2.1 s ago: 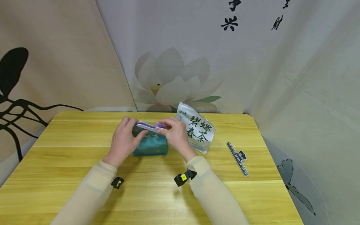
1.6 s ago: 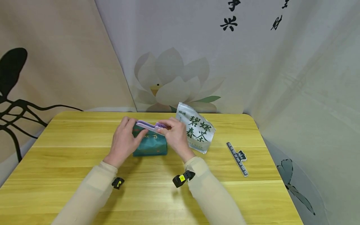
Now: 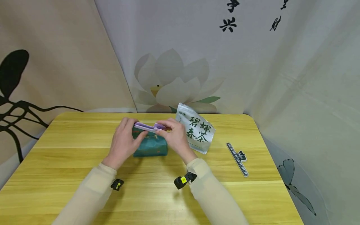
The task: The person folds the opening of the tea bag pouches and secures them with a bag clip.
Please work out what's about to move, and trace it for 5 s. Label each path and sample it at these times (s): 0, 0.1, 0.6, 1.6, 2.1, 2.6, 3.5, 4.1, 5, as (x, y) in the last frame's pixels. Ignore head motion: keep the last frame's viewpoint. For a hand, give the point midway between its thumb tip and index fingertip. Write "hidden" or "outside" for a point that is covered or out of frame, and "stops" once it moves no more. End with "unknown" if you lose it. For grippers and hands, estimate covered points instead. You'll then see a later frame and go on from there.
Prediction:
left hand: (140, 128) (140, 128) (142, 128) (153, 126) (159, 126) (165, 125) (178, 123) (185, 122) (191, 120)
right hand: (152, 127) (153, 127) (154, 127) (171, 126) (180, 126) (188, 125) (203, 124) (208, 124) (208, 127)

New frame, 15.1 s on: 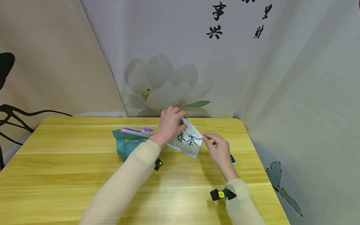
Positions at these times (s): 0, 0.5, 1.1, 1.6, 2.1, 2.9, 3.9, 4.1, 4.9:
black and white bag clip: (233, 160) (233, 160) (233, 160) (233, 160) (233, 160) (227, 162) (225, 162) (224, 162) (220, 158)
right hand: (200, 136) (208, 141) (217, 146) (220, 150) (225, 153) (227, 158) (223, 158) (223, 158) (219, 154)

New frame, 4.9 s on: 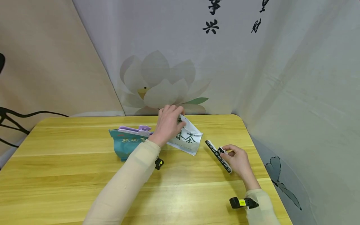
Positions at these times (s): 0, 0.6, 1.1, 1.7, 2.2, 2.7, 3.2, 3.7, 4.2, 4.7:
black and white bag clip: (219, 156) (218, 152) (217, 149) (216, 146) (214, 144) (212, 142) stops
right hand: (218, 151) (218, 148) (217, 145) (217, 141) (214, 142) (212, 139) stops

